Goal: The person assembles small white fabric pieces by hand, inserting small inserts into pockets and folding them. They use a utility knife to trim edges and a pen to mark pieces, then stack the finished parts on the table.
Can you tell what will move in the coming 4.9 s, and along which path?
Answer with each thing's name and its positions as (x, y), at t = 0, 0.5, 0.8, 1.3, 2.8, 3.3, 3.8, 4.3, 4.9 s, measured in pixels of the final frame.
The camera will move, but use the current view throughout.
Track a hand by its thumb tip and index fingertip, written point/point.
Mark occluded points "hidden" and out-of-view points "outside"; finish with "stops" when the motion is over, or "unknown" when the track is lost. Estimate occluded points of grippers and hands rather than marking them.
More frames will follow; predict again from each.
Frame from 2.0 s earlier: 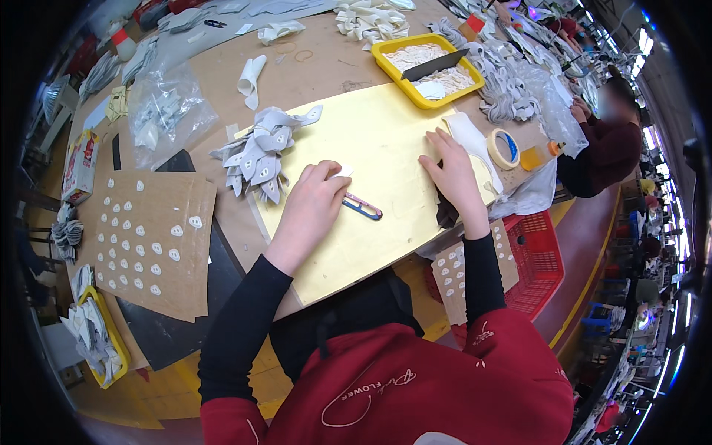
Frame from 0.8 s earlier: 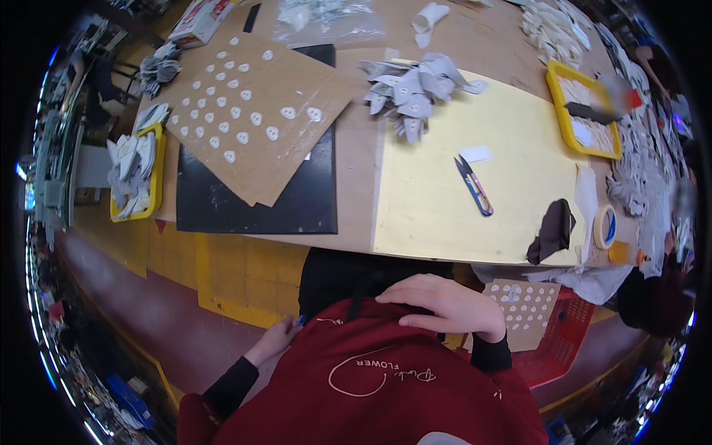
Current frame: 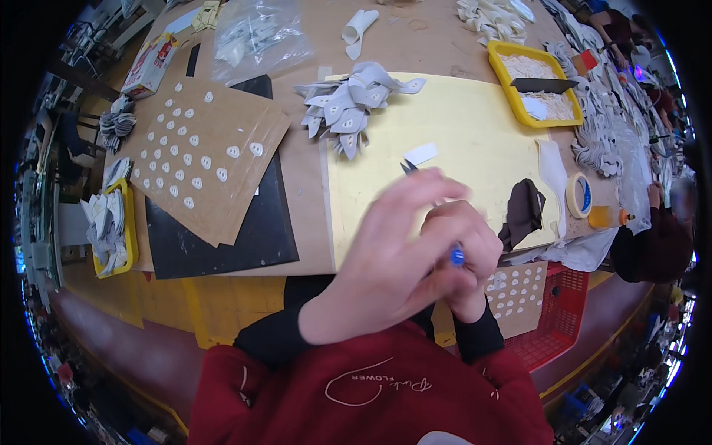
blue ballpoint pen: (457, 256) (421, 161) (482, 148) (463, 157) (480, 149) (478, 151) (502, 137) (483, 110) (461, 119)
white paper label: (421, 154) (421, 154) (421, 154) (421, 154) (421, 154) (421, 154) (421, 154) (379, 113) (326, 69)
left hand: (475, 276)/(468, 242) (496, 272)/(499, 241) (435, 213)/(430, 179) (430, 214)/(424, 175) (429, 210)/(422, 175) (428, 210)/(421, 175) (434, 201)/(427, 162) (430, 162)/(427, 154) (330, 78)/(330, 67)
right hand: (414, 224)/(426, 224) (424, 175)/(429, 175) (425, 138)/(432, 150) (417, 148)/(436, 161) (436, 143)/(452, 156) (436, 146)/(453, 157) (467, 122)/(478, 139) (478, 117)/(470, 116) (459, 128)/(464, 136)

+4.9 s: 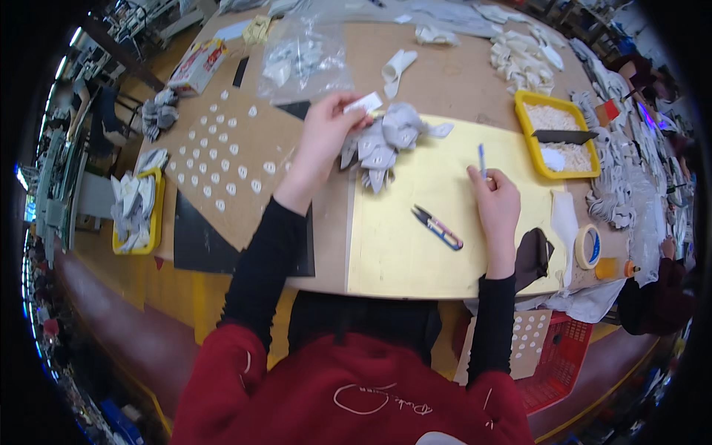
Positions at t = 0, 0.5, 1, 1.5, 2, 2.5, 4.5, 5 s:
blue ballpoint pen: (483, 165) (482, 186) stops
white paper label: (364, 105) (370, 99) (404, 124) (405, 126) (406, 127) (404, 131) hidden hidden
bundle of gray fabric pieces with logos: (389, 140) (383, 146) (390, 158) (396, 155) (400, 147) (402, 144) (572, 203) (505, 95)
left hand: (366, 114)/(368, 103) (370, 109)/(372, 105) (395, 127)/(397, 137) (401, 140)/(385, 142) (396, 132)/(374, 107) (396, 163)/(384, 115) unknown
right hand: (480, 173)/(484, 181) (406, 127)/(408, 126) (402, 136)/(413, 139) (415, 125)/(410, 130) (495, 126)/(492, 123) (514, 223)/(517, 222) (576, 211)/(585, 199) (525, 118)/(528, 97)

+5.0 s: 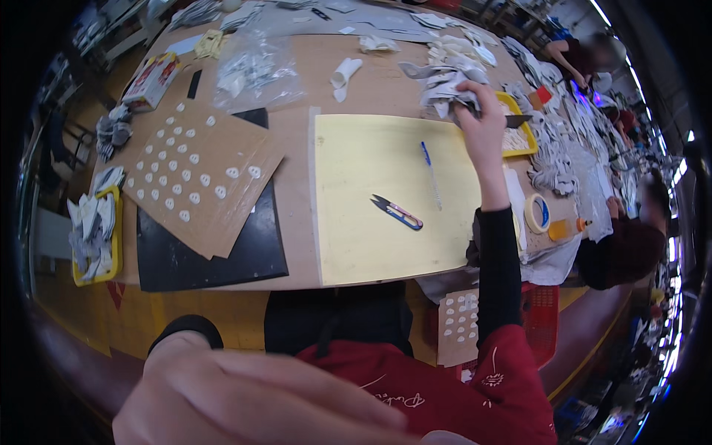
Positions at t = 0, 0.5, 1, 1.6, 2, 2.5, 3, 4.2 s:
bundle of gray fabric pieces with logos: (447, 89) (415, 99) stops
cardboard sheet with white patches: (202, 175) (202, 175) (207, 168) (542, 246) (549, 366) (498, 371) (482, 375) hidden
right hand: (466, 107)/(468, 88) (390, 147)/(386, 126) (282, 145)/(274, 145) (571, 342)/(577, 333) (529, 421)/(533, 421) (490, 398)/(490, 396) (530, 343)/(534, 337) (286, 369)/(292, 359)

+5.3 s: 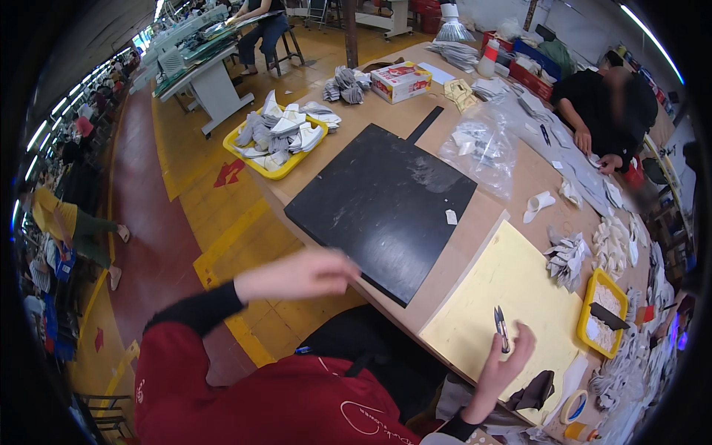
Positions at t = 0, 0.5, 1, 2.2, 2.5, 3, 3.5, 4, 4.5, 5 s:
thread snips: (502, 329) (510, 342) (506, 358) (471, 327) (481, 337) (523, 347) (478, 345) (493, 329) (517, 352) (484, 341)
stack of gray fabric pieces: (347, 85) (341, 83) (454, 226) (470, 294) (466, 307) (468, 296) (468, 262) (476, 298) (476, 299) (473, 303)
yellow rubber band: hidden hidden hidden (462, 295) (461, 304) (487, 322) (500, 311) (514, 298) stops
small square fabric tag: hidden hidden (466, 226) (480, 304) (474, 315) (472, 295) (474, 262) (483, 310) (524, 333) (523, 335)
left hand: (346, 287)/(354, 275) (356, 95)/(355, 87) (428, 225)/(441, 217) (463, 312)/(470, 275) (456, 323)/(468, 291) (459, 303)/(470, 283) (468, 261)/(470, 246) (472, 314)/(479, 274) (466, 303)/(475, 271) (465, 307)/(475, 270)
right hand: (493, 341)/(509, 328) (513, 350)/(511, 346) (509, 335)/(497, 332) (462, 318)/(473, 319) (477, 322)/(485, 327) (505, 333)/(507, 337) (469, 337)/(481, 331) (478, 315)/(485, 315) (504, 335)/(513, 333) (474, 329)/(492, 324)

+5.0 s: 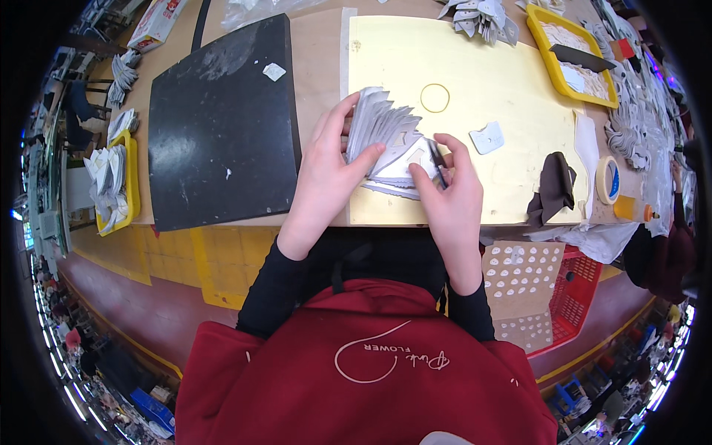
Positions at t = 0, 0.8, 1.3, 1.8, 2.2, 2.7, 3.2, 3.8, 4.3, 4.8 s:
thread snips: (442, 169) (499, 146) (492, 146) (468, 174) (463, 175) (467, 168) (439, 194) (412, 203) (413, 206) (430, 207)
stack of gray fabric pieces: (385, 139) (420, 120) (414, 119) (414, 117) (414, 116) (410, 122) stops
white triangular fabric piece: hidden hidden hidden hidden (427, 156) (421, 199) (381, 186) stops
left hand: (381, 148)/(358, 98) (410, 129)/(393, 88) (410, 155)/(405, 139) (401, 164)/(415, 142) (407, 163)/(416, 141) (412, 206)/(405, 193) (395, 192)/(372, 180) (392, 199)/(349, 184) (394, 199)/(353, 185) (397, 198)/(359, 186)
right hand: (416, 164)/(436, 143) (467, 151)/(469, 131) (488, 145)/(480, 126) (443, 165)/(455, 135) (449, 157)/(454, 143) (426, 170)/(423, 164) (426, 196)/(427, 163) (409, 211)/(403, 185) (414, 214)/(406, 193) (414, 207)/(407, 184)

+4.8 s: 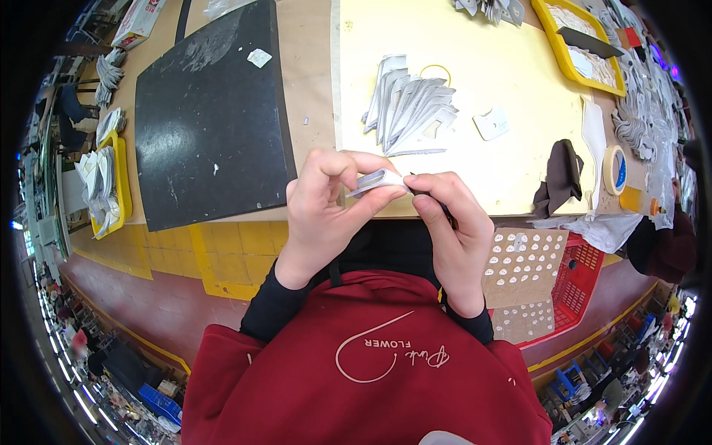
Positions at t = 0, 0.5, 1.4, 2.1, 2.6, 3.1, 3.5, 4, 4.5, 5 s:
thread snips: (432, 200) (414, 197) (447, 179) (449, 163) (449, 153) (433, 161) (443, 184) (455, 174) (478, 192) (433, 184)
white triangular fabric piece: (376, 180) (384, 185) (256, 154) stops
left hand: (396, 191)/(354, 179) (398, 192)/(387, 173) (240, 151)/(229, 142) (390, 129)/(383, 120) (409, 167)/(410, 163) (387, 179)/(391, 178) (287, 191)/(287, 187) (295, 287)/(293, 279) (432, 180)/(435, 166) (396, 168)/(396, 167)
right hand: (414, 200)/(407, 175) (416, 199)/(405, 170) (446, 197)/(443, 177) (409, 201)/(399, 183) (438, 167)/(444, 137) (435, 177)/(433, 152) (437, 189)/(435, 162) (443, 177)/(445, 150) (461, 194)/(469, 170) (450, 195)/(451, 180)

